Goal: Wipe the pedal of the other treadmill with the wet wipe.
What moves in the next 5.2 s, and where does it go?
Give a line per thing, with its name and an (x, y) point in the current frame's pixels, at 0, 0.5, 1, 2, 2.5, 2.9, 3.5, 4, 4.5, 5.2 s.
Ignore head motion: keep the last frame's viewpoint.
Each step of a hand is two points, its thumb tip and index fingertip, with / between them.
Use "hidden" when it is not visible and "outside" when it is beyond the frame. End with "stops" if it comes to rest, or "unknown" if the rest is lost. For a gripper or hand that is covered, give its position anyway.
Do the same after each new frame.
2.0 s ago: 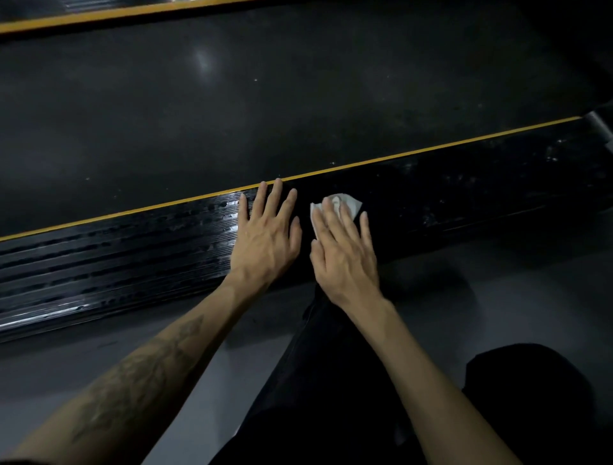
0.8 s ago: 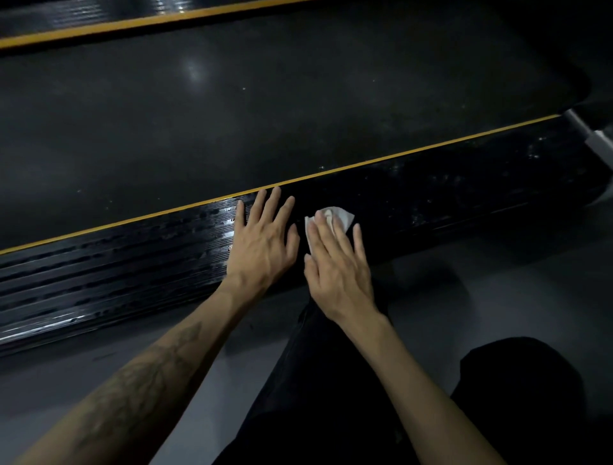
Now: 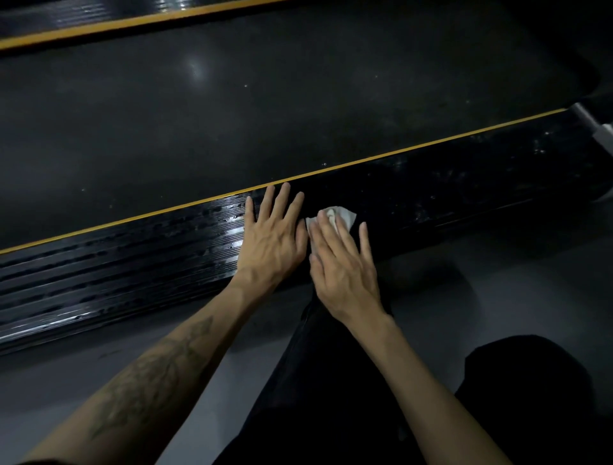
white wet wipe: (331, 221) (346, 220) (358, 227) (351, 221) (348, 206) (347, 197) (354, 196) (338, 185) (344, 176) (330, 171)
left hand: (301, 220)/(295, 194) (303, 218)/(293, 197) (307, 216)/(295, 200) (314, 215)/(303, 192) (313, 213)/(303, 192) stops
right hand: (316, 253)/(319, 220) (332, 248)/(335, 216) (339, 255)/(349, 220) (330, 253)/(337, 218) (331, 234)/(333, 204) (330, 227)/(333, 196) (335, 226)/(340, 194) (326, 211)/(321, 182) (332, 203)/(332, 172) (321, 193)/(312, 166)

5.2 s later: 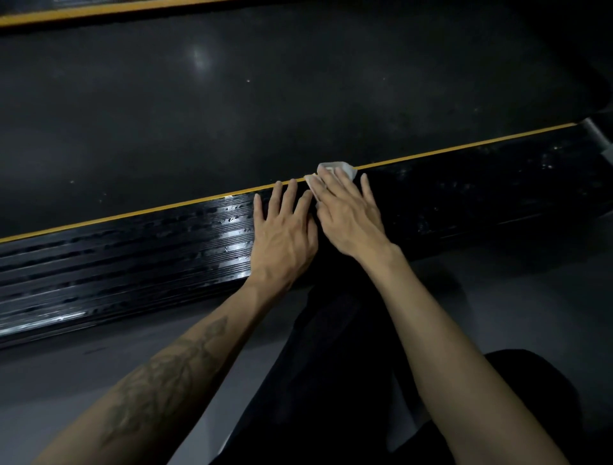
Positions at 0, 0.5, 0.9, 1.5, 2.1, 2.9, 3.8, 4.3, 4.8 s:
white wet wipe: (331, 176) (355, 170) (361, 171) (359, 185) (367, 182) (368, 186) (367, 189) (383, 199) (381, 213)
left hand: (310, 216)/(305, 191) (313, 216)/(304, 191) (317, 217)/(308, 190) (325, 218)/(314, 190) (324, 217)/(314, 191) (324, 216)/(315, 191) (325, 216)/(316, 191) (331, 219)/(324, 192) (336, 222)/(332, 192)
right hand: (321, 199)/(313, 170) (343, 192)/(344, 162) (348, 192)/(351, 162) (336, 208)/(345, 175) (351, 202)/(359, 172) (350, 211)/(357, 179) (352, 216)/(354, 185) (365, 225)/(373, 196) (360, 240)/(368, 207)

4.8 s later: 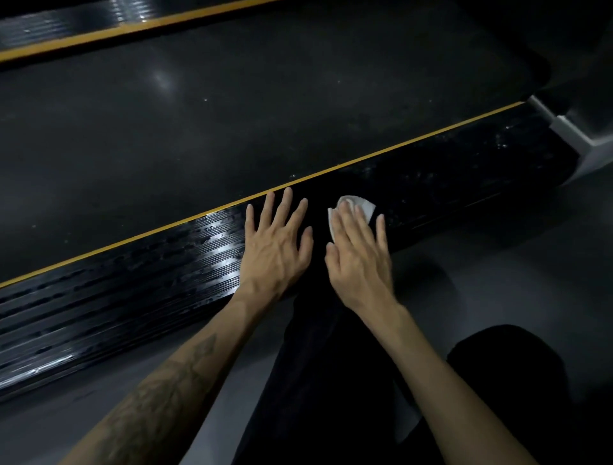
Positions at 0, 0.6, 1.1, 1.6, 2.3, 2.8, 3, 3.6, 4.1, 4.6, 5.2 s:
white wet wipe: (351, 213) (350, 206) (367, 220) (361, 228) (376, 221) (371, 230) (367, 218) (385, 225) (376, 225) (377, 216) (387, 208)
left hand: (308, 229)/(301, 199) (311, 229)/(303, 198) (311, 227)/(303, 199) (316, 223)/(303, 204) (325, 222)/(315, 193) (329, 217)/(315, 197) (329, 217)/(314, 199) (333, 217)/(319, 188) stops
right hand: (334, 243)/(337, 209) (339, 234)/(341, 203) (349, 249)/(357, 216) (339, 258)/(348, 223) (360, 249)/(368, 217) (349, 259)/(360, 224) (353, 245)/(356, 214) (360, 253)/(374, 221) (353, 251)/(367, 220) (355, 241)/(364, 210) (368, 232)/(377, 203)

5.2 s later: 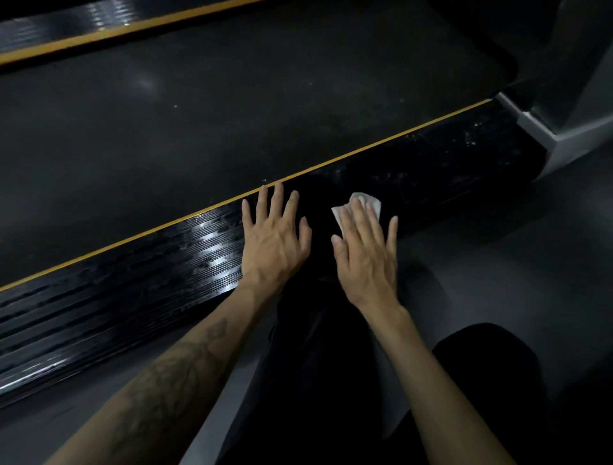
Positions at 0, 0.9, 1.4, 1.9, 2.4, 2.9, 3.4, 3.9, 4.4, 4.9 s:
white wet wipe: (356, 210) (345, 211) (339, 201) (345, 190) (357, 193) (349, 193) (341, 181) (336, 173) (335, 172) (329, 174)
right hand: (337, 235)/(347, 205) (324, 236)/(333, 207) (323, 226)/(328, 196) (331, 214)/(334, 187) (339, 216)/(345, 190) (333, 217)/(334, 193) (327, 203)/(324, 177) (327, 194)/(327, 166) (323, 197)/(326, 164) (318, 198)/(314, 170)

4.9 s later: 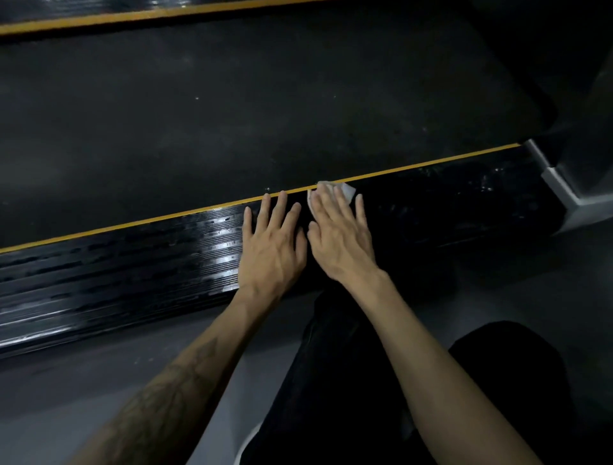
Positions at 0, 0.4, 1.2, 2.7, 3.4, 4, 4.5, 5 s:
white wet wipe: (331, 197) (331, 187) (347, 191) (362, 188) (362, 189) (359, 206) (364, 201) (367, 203)
left hand: (300, 229)/(293, 205) (297, 230)/(292, 205) (302, 228)/(292, 205) (316, 230)/(309, 202) (318, 228)/(308, 202) (320, 228)/(312, 202) stops
right hand: (314, 219)/(317, 189) (325, 208)/(320, 177) (330, 214)/(336, 185) (346, 210)/(354, 179) (345, 212)/(352, 181) (338, 230)/(348, 202) (343, 228)/(350, 196) (353, 228)/(360, 196)

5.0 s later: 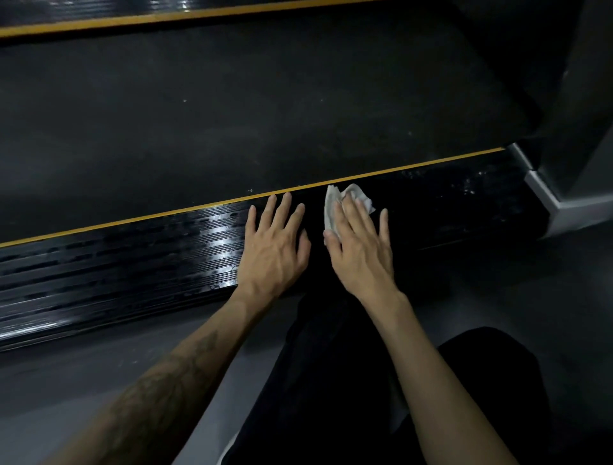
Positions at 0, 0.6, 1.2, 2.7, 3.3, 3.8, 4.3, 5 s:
white wet wipe: (348, 205) (350, 217) (350, 209) (350, 219) (362, 228) (357, 232) (359, 227) (367, 244)
left hand: (303, 231)/(296, 204) (305, 231)/(299, 204) (308, 231)/(303, 205) (313, 237)/(311, 210) (315, 238)/(311, 211) (318, 233)/(312, 211) (322, 235)/(317, 207) (325, 231)/(320, 204)
right hand: (332, 230)/(341, 199) (327, 242)/(339, 212) (333, 235)/(341, 205) (327, 245)/(333, 213) (341, 253)/(353, 223) (336, 257)/(344, 227) (338, 250)/(346, 222) (343, 268)/(358, 237)

